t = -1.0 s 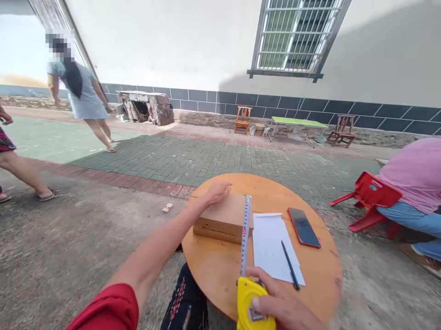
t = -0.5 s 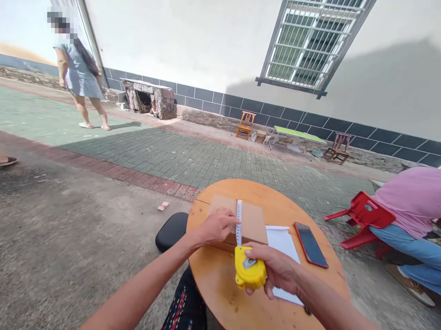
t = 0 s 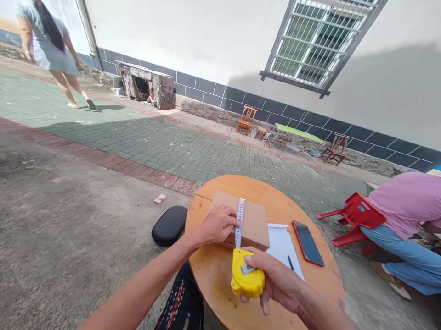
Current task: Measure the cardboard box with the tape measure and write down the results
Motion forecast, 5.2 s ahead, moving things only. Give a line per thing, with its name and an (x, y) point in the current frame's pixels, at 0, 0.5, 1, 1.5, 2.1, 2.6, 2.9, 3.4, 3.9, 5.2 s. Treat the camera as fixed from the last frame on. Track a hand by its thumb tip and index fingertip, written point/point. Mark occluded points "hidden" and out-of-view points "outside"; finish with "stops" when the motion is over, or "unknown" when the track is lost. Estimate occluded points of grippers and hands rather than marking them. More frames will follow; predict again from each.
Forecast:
yellow tape measure: (247, 274) (247, 273) (252, 281) outside (248, 219) (243, 217) stops
black pen: (291, 264) (291, 264) (291, 264) (291, 264) (291, 264) (291, 264) (291, 264) (307, 287) (345, 300) (316, 250)
white paper notepad: (283, 249) (283, 249) (283, 249) (283, 249) (283, 249) (283, 249) (283, 249) (283, 249) (283, 249) (276, 271)
left hand: (232, 225)/(242, 228) (211, 236)/(218, 231) (197, 258)/(200, 250) (204, 250)/(204, 237) (215, 315)/(220, 302) unknown
right hand: (246, 258)/(235, 255) (247, 257)/(235, 254) (248, 276)/(239, 258) outside/(241, 321) (251, 234)/(246, 219) (284, 276)/(280, 262) (271, 243)/(264, 232) (305, 283)/(304, 287) (342, 304)/(330, 299) (307, 251)/(300, 250)

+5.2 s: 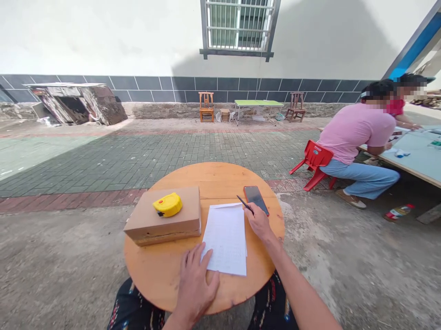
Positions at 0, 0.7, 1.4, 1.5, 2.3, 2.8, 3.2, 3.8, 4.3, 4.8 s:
black pen: (246, 205) (241, 201) (263, 245) (265, 289) (293, 313) (278, 298) (264, 283) (255, 278) stops
left hand: (210, 270)/(213, 253) (212, 268)/(213, 252) (208, 268)/(212, 256) (208, 267)/(211, 255) (214, 277)/(211, 256) (224, 298)/(232, 292) (228, 291)/(235, 285) (228, 290)/(235, 279) stops
right hand: (246, 209)/(243, 210) (243, 205)/(241, 207) (266, 251)/(260, 237) (271, 294)/(264, 273) (293, 326)/(279, 287) (260, 285)/(257, 280) (245, 272)/(243, 274) (239, 270)/(238, 275) stops

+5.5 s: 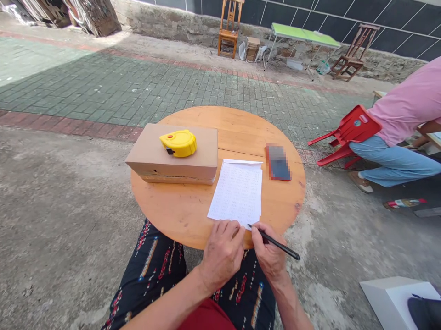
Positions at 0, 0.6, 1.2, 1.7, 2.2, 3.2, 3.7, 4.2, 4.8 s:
black pen: (274, 241) (280, 242) (275, 241) (274, 242) (280, 247) (276, 242) (280, 244) (278, 244) (286, 246)
right hand: (254, 228)/(251, 230) (258, 230)/(255, 230) (259, 230)/(253, 230) (258, 230)/(252, 230) (262, 232)/(257, 231) (259, 230)/(254, 230) (262, 231)/(257, 231) (261, 230)/(255, 231) (266, 231)/(261, 233)

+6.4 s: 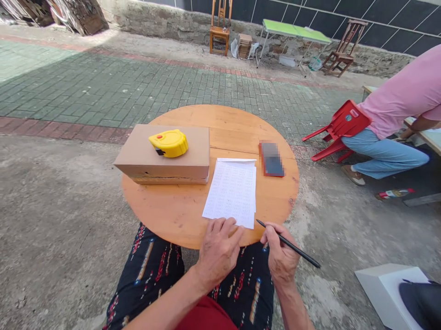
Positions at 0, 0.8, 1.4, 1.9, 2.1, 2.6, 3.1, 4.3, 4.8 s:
black pen: (288, 243) (263, 209) (258, 213) stops
white paper notepad: (232, 191) (232, 191) (232, 191) (232, 191) (234, 194) (231, 203) (233, 222) outside outside
left hand: (236, 239)/(245, 230) (225, 239)/(236, 230) (205, 230)/(210, 212) (210, 229)/(211, 213) (208, 229)/(208, 210) (204, 229)/(203, 209) (208, 211)/(206, 194) outside/(212, 306) (191, 261)/(199, 258)
right hand: (267, 228)/(263, 226) (263, 220)/(256, 209) (257, 188)/(253, 181) (247, 173)/(244, 165) (245, 172)/(245, 166) (244, 170)/(247, 171) (249, 183)/(256, 185) (330, 311)/(314, 264) (236, 315)/(228, 277)

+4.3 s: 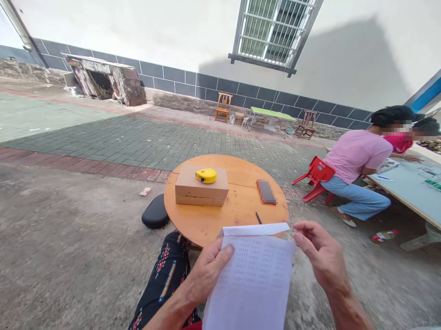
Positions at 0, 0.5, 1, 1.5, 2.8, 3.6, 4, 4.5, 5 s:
white paper notepad: (252, 280) (239, 276) (243, 258) (232, 245) (227, 237) (227, 236) (226, 236) (226, 238) (225, 233)
left hand: (234, 247)/(246, 241) (228, 233)/(229, 240) (206, 254)/(213, 257) (222, 253)/(224, 252) (210, 254)/(220, 258) (209, 254)/(219, 257) (209, 255)/(219, 259) (215, 259)/(220, 260) (211, 262)/(214, 264)
right hand: (293, 233)/(289, 227) (255, 267)/(247, 255) (253, 236)/(246, 234) (254, 235)/(257, 225) (229, 269)/(224, 271) (224, 264)/(220, 268) (225, 256)/(224, 262) (239, 232)/(240, 239) (252, 204)/(250, 205)

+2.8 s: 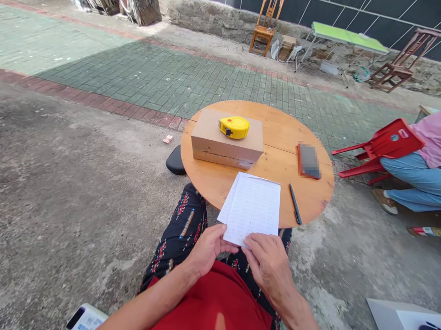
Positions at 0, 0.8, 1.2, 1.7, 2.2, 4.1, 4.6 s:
white paper notepad: (252, 210) (252, 208) (251, 209) (252, 214) (255, 211) (295, 257) (306, 294)
left hand: (230, 224)/(239, 228) (228, 223)/(239, 227) (228, 224)/(238, 228) (234, 231)/(240, 230) (229, 231)/(232, 231) (219, 254)/(224, 233) (215, 266)/(227, 267)
right hand: (250, 245)/(243, 245) (244, 236)/(238, 238) (246, 230)/(245, 236) (271, 213)/(270, 219) (307, 184)/(301, 184) unknown

